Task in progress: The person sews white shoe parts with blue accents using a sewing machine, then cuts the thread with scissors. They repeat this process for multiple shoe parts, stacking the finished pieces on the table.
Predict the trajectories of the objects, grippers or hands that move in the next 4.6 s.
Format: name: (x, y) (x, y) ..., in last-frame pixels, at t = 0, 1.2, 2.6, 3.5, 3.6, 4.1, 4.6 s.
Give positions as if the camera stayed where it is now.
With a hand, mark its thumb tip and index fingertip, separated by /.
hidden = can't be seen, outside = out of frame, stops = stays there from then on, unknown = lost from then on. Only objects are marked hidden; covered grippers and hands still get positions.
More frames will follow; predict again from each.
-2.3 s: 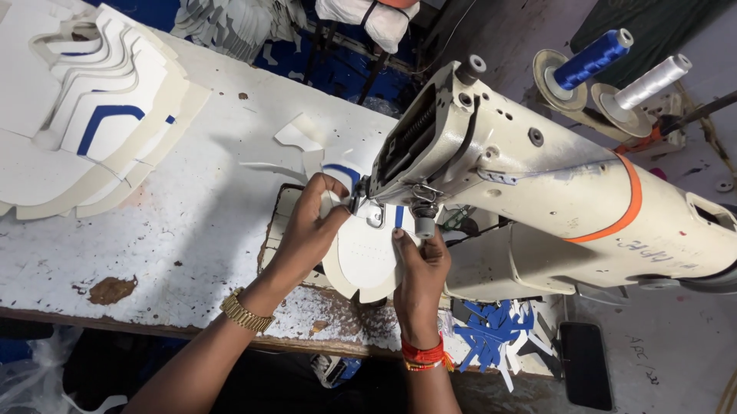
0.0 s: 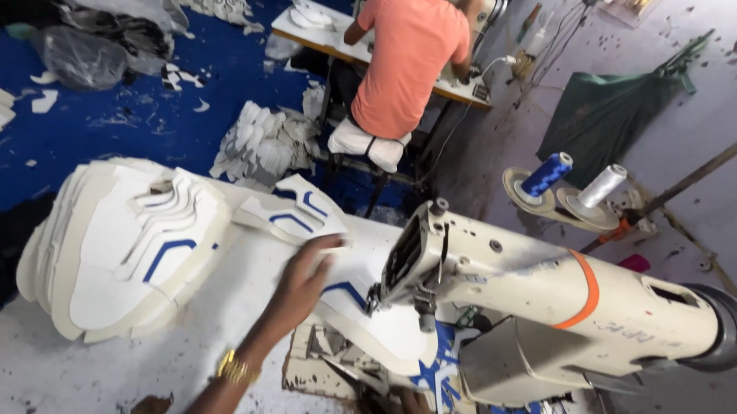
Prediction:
white shoe upper with blue accents: (374, 316) (359, 318) (364, 304) (366, 285) (367, 283) (365, 281) (361, 272)
black-handled scissors: (359, 385) hidden hidden hidden hidden hidden (375, 344)
left hand: (331, 258)/(338, 242) (358, 316)/(352, 290) (356, 309)/(353, 280) (362, 303)/(351, 270) (364, 297)/(353, 264) (363, 278)/(359, 249) (364, 298)/(350, 256)
right hand: outside/(385, 398) (409, 344)/(378, 296) (392, 339)/(374, 303) (374, 327)/(377, 275) (375, 330)/(378, 271) (382, 307)/(386, 266) (399, 317)/(386, 274)

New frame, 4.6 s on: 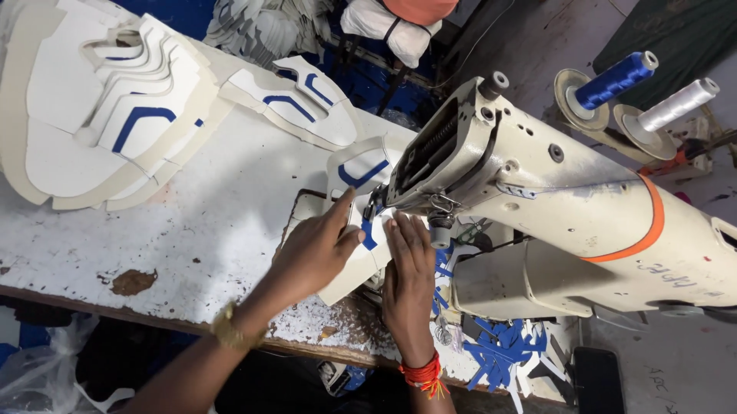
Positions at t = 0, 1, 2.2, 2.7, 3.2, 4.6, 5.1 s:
white shoe upper with blue accents: (360, 213) (363, 218) (351, 198) stops
white shoe upper with blue accents: (92, 121) (92, 121) (80, 120) (128, 168) (165, 206) (176, 348) (183, 344)
left hand: (361, 241)/(350, 192) (370, 202)/(382, 189) (107, 157)/(28, 140) unknown
right hand: (398, 265)/(389, 218) (385, 262)/(385, 221) (390, 316)/(391, 298) (396, 320)/(403, 296) (442, 276)/(442, 251) (229, 302)/(224, 294) (232, 301)/(228, 293)

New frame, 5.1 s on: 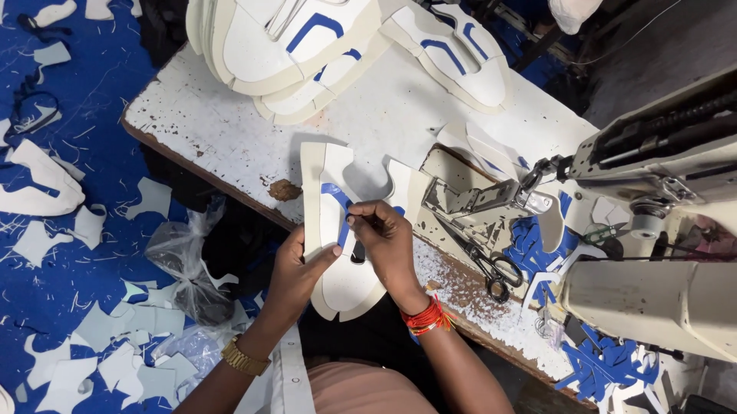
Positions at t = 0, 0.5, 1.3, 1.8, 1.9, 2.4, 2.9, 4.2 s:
white shoe upper with blue accents: (351, 233) (378, 234) (411, 255) (444, 267) (450, 270) (461, 247) (463, 213) (467, 183)
blue angled accent strip: (343, 207) (381, 214) (428, 235) (471, 241) (478, 251) (497, 244) (503, 212) (503, 190)
left hand: (340, 248)/(334, 229) (364, 258)/(360, 232) (408, 279)/(416, 262) (436, 282)/(456, 266) (441, 286)/(463, 272) (460, 253)/(478, 247) (470, 214)/(489, 213) (472, 180)/(487, 188)
right hand: (352, 220)/(349, 212) (387, 221)/(408, 192) (427, 249)/(424, 217) (469, 251)/(470, 217) (480, 258)/(482, 227) (516, 252)/(518, 224) (520, 224)/(529, 194) (507, 212)/(533, 179)

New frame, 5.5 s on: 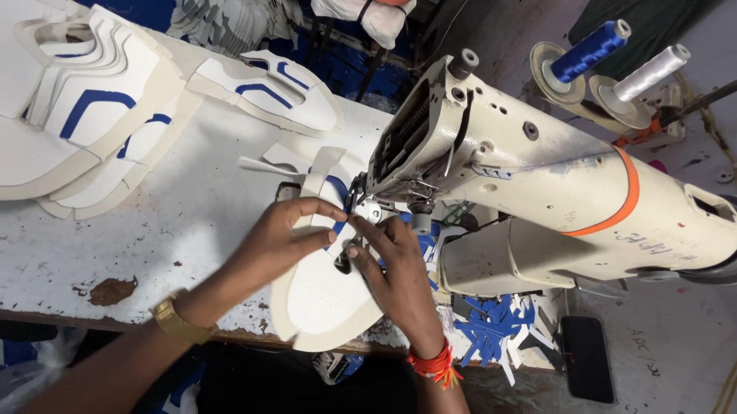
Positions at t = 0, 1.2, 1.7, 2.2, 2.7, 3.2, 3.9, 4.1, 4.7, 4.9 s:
white shoe upper with blue accents: (282, 161) (282, 161) (282, 161) (282, 161) (282, 161) (290, 144) (257, 165) (261, 159) (295, 112) (298, 99)
white shoe upper with blue accents: (334, 259) (371, 259) (373, 243) (372, 231) (367, 224) stops
blue angled accent strip: (343, 201) (353, 217) (352, 196) (355, 175) (341, 186) (341, 186) (341, 186) (341, 186) (341, 186) (342, 195)
black-handled scissors: hidden hidden hidden hidden hidden (342, 307) (313, 276) (312, 272) (349, 288) (355, 289)
left hand: (337, 241)/(345, 224) (355, 257)/(358, 231) (358, 240)/(356, 229) (358, 225)/(347, 211) (311, 196)/(284, 178) (327, 189)/(314, 166) (295, 217)/(293, 205) (292, 203)/(279, 189) (312, 140)/(326, 126) (358, 180)/(365, 180)
right hand: (349, 249)/(356, 216) (401, 293)/(410, 259) (400, 275)/(414, 241) (403, 241)/(410, 220) (394, 299)/(397, 274) (372, 339)/(369, 316) (328, 303)/(325, 256) (327, 307)/(325, 260) (378, 330)/(371, 300) (372, 326)/(369, 295)

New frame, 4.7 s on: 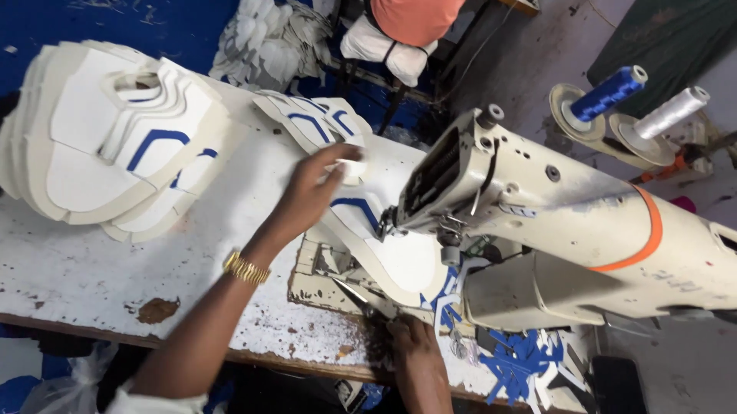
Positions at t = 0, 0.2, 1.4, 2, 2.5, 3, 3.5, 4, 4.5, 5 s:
white shoe upper with blue accents: (386, 244) (393, 243) (379, 256) (379, 239) (376, 234) (376, 232) (371, 230) (363, 237) (361, 237) (354, 223)
blue angled accent strip: (363, 207) (364, 215) (377, 276) (379, 256) (381, 250) (377, 248) (377, 241) hidden hidden hidden
left hand: (342, 162)/(356, 149) (383, 200)/(389, 199) (368, 265)/(361, 233) (367, 242)/(365, 214) (370, 225)/(376, 199) (368, 261)/(352, 226) (364, 244)/(360, 221) (368, 219)/(375, 205) (368, 218)/(372, 204) (124, 159)/(37, 143)
right hand: (397, 347)/(391, 316) (393, 340)/(391, 309) (401, 279)/(393, 244) (389, 279)/(391, 235) (409, 271)/(395, 229) (401, 283)/(396, 235) (397, 270)/(395, 230) (396, 274)/(399, 232) (399, 276)/(400, 237) (389, 337)/(396, 317)

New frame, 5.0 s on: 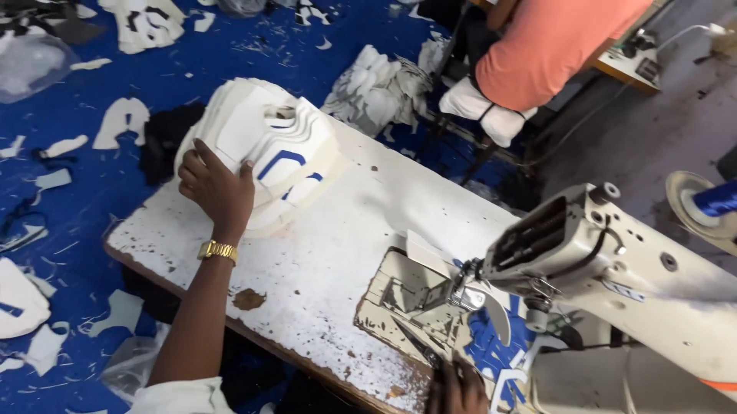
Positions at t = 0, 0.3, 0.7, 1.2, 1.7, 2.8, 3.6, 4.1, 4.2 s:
white shoe upper with blue accents: (248, 149) (252, 145) (290, 118) (295, 299) (322, 312) (306, 327) (306, 333) (318, 336) (323, 336)
blue angled accent strip: hidden hidden hidden hidden hidden (342, 318) (301, 307) (321, 311) (330, 313)
left hand: (247, 163)/(196, 140) (239, 158)/(201, 141) (263, 162)/(246, 140) (267, 320)/(265, 307) (297, 327)/(301, 308) (283, 345)/(285, 340) (295, 345)/(292, 325) (311, 350)/(306, 329) (317, 354)/(313, 330)
right hand: (434, 380)/(445, 361) (454, 380)/(463, 363) (459, 388)/(471, 361) (497, 323)/(501, 304) (510, 328)/(514, 321) (345, 344)/(346, 315) (303, 333)/(300, 303) (344, 323)/(343, 299) (349, 321)/(355, 294)

